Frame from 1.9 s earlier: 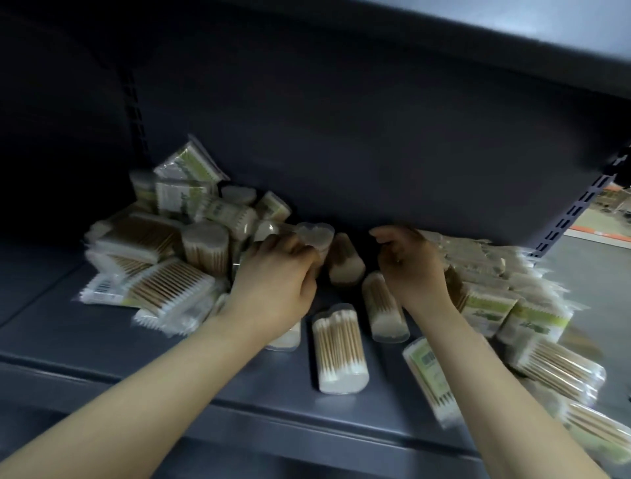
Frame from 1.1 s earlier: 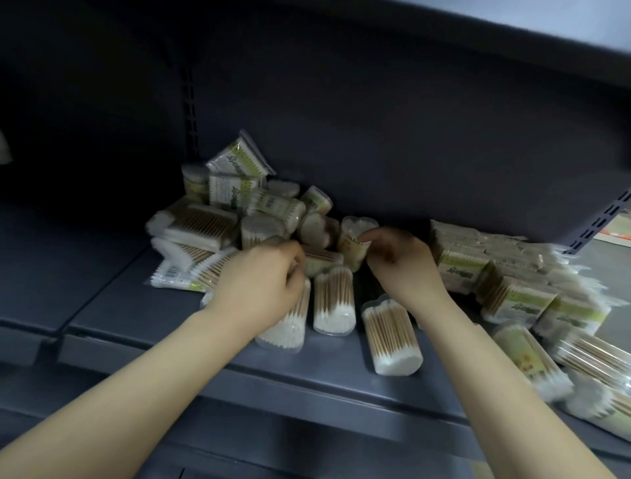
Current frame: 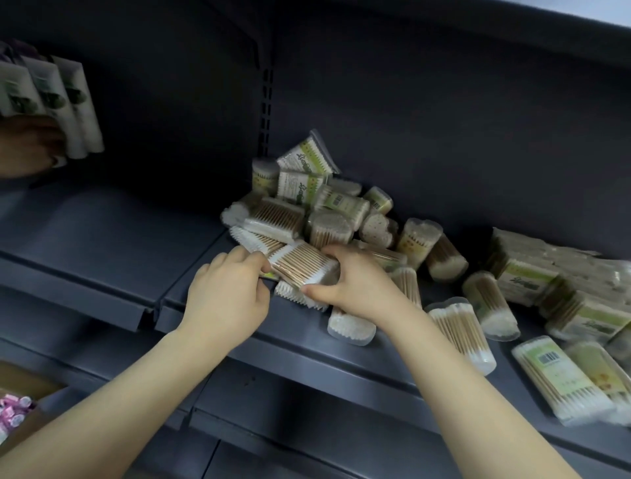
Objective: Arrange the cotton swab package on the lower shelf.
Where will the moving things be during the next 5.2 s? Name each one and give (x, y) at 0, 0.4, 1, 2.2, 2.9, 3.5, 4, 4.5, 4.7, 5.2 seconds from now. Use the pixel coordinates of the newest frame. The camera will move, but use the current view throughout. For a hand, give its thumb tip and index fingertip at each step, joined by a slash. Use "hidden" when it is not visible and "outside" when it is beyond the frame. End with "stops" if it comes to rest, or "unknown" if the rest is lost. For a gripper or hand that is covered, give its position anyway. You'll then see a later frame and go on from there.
flat cotton swab bag with green label: (303, 266) (312, 261) (387, 264) (579, 310) (592, 285) (579, 289) (581, 284) (581, 290) (579, 292) (578, 298)
left hand: (257, 277)/(266, 261) (262, 273)/(270, 261) (343, 254)/(336, 264) (514, 298)/(527, 260) (567, 277)/(541, 263) (560, 255)/(554, 237) (544, 260)/(540, 250) (560, 294)/(555, 258) (555, 282)/(539, 262) (551, 293)/(533, 282)
right hand: (296, 287)/(316, 245) (316, 286)/(324, 232) (392, 295)/(394, 235) outside/(594, 295) (610, 312)/(625, 294) (590, 316)/(599, 295) (595, 313)/(598, 273) (603, 277)/(620, 275) (602, 282)/(601, 276) (607, 287)/(617, 276)

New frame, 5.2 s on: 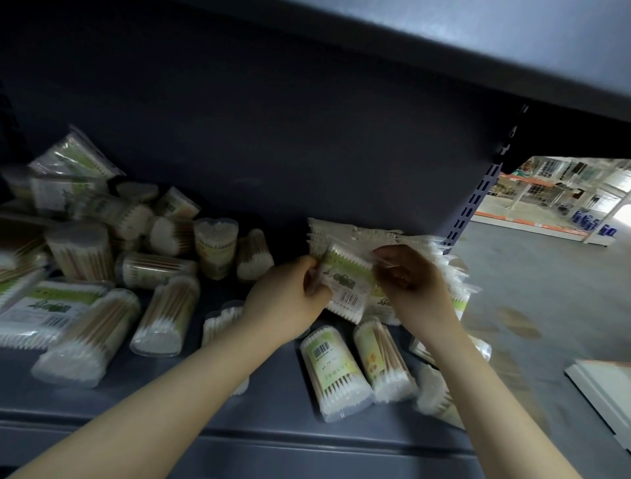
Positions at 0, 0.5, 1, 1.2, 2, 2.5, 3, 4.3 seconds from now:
left hand: (326, 279)/(319, 271) (334, 291)/(314, 290) (337, 268)/(346, 239) (331, 269)/(334, 250) (313, 264)/(330, 245) (321, 262)/(344, 243) (312, 260)/(314, 248) outside/(10, 317)
right hand: (374, 265)/(370, 253) (370, 260)/(356, 256) (375, 259)/(363, 251) (386, 265)/(371, 254) (385, 293)/(367, 239) (385, 296)/(365, 239) (373, 281)/(350, 246) (152, 322)/(139, 295)

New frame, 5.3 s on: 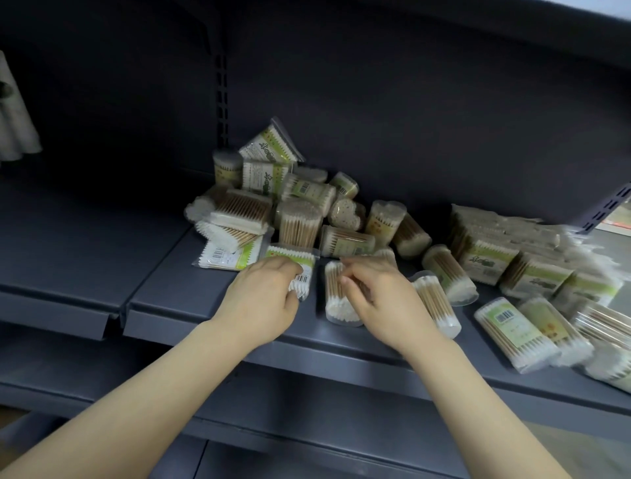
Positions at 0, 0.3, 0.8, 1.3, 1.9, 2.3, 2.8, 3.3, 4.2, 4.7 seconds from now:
flat cotton swab bag with green label: (291, 271) (291, 277) (292, 312) (310, 295) (406, 292) (475, 287) (508, 267) (514, 265) stops
left hand: (294, 283)/(306, 257) (300, 287)/(306, 268) (306, 323)/(289, 310) (327, 312)/(293, 244) (421, 315)/(385, 231) (490, 310)/(448, 227) (528, 292)/(474, 213) (506, 259)/(493, 215) (486, 240)/(477, 213) (487, 239)/(488, 219)
right hand: (344, 279)/(345, 292) (344, 277)/(335, 271) (354, 291)/(343, 281) (385, 289)/(364, 271) (469, 291)/(447, 271) (526, 296)/(501, 274) (561, 277)/(544, 260) (553, 271)/(529, 253) (540, 243)/(529, 230) (540, 243)/(528, 231)

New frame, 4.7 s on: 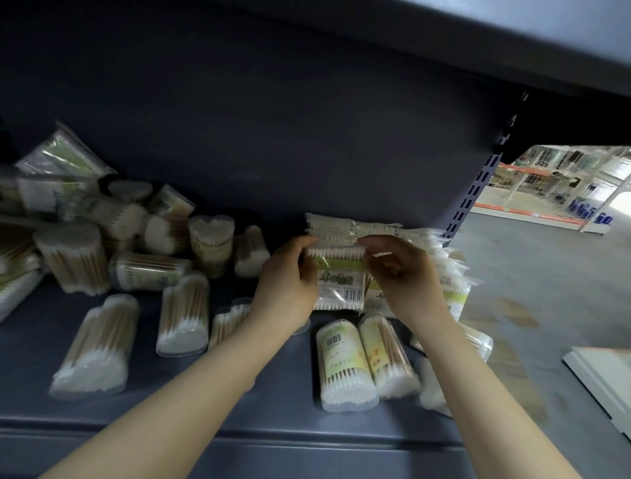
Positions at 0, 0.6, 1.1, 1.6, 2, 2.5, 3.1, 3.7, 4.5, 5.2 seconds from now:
clear plastic tub of cotton swabs: (279, 299) (279, 299) (279, 299) (279, 299) (279, 299) (279, 299) (279, 299) (279, 299) (275, 339) (282, 355)
left hand: (310, 254)/(316, 229) (320, 262)/(327, 236) (312, 303)/(315, 279) (309, 305)/(315, 280) (297, 274)/(301, 252) (218, 274)/(231, 264) (231, 319)/(248, 292) (235, 340)/(237, 312) (219, 316)/(220, 288) (181, 248)/(203, 226)
right hand: (368, 254)/(356, 241) (398, 275)/(378, 244) (386, 291)/(367, 243) (384, 294)/(366, 244) (385, 282)/(362, 234) (342, 283)/(323, 249) (297, 306)/(280, 279) (288, 290)/(272, 267) (257, 340)/(262, 318) (277, 238)/(262, 218)

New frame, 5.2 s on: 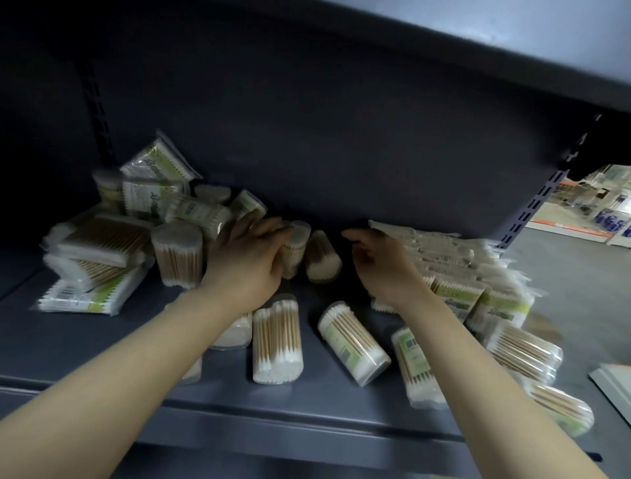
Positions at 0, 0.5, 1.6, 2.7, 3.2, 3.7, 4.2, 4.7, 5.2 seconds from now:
clear plastic tub of cotton swabs: (354, 343) (354, 343) (354, 343) (354, 343) (376, 363) (384, 356) (383, 354) stops
clear plastic tub of cotton swabs: (322, 257) (319, 258) (337, 292) (401, 287) (445, 315) (447, 317) (448, 322) (455, 321) (463, 320)
left hand: (280, 251)/(290, 231) (301, 238)/(304, 226) (303, 241)/(306, 225) (337, 282)/(348, 261) (383, 378)/(390, 317) (391, 344)/(400, 293) (382, 324)/(393, 288) (333, 299)/(335, 282) (284, 283)/(284, 271)
right hand: (358, 244)/(341, 225) (333, 259)/(321, 240) (366, 298)/(348, 279) (437, 290)/(418, 266) (492, 318)/(466, 293) (471, 326)/(461, 303) (469, 314)/(463, 304) (434, 299)/(415, 278) (369, 279)/(350, 263)

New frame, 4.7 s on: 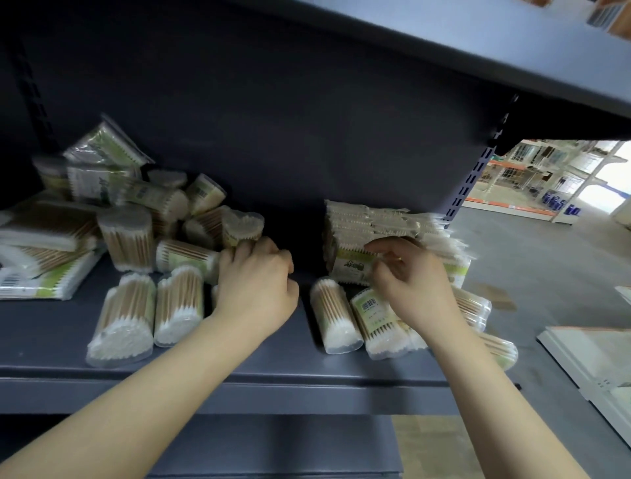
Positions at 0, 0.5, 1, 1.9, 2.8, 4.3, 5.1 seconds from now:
flat cotton swab bag with green label: (107, 145) (107, 145) (107, 145) (107, 145) (92, 154) (267, 189) (298, 212)
left hand: (287, 270)/(290, 255) (239, 256)/(239, 247) (146, 254)/(156, 241) (85, 182)/(93, 189) (80, 196)/(91, 201) (234, 195)/(235, 182) (286, 202)/(276, 161)
right hand: (377, 262)/(361, 245) (320, 249)/(302, 235) (243, 223)/(234, 213) (159, 142)/(151, 134) (119, 155)/(130, 162) (277, 168)/(268, 162) (305, 192)/(298, 183)

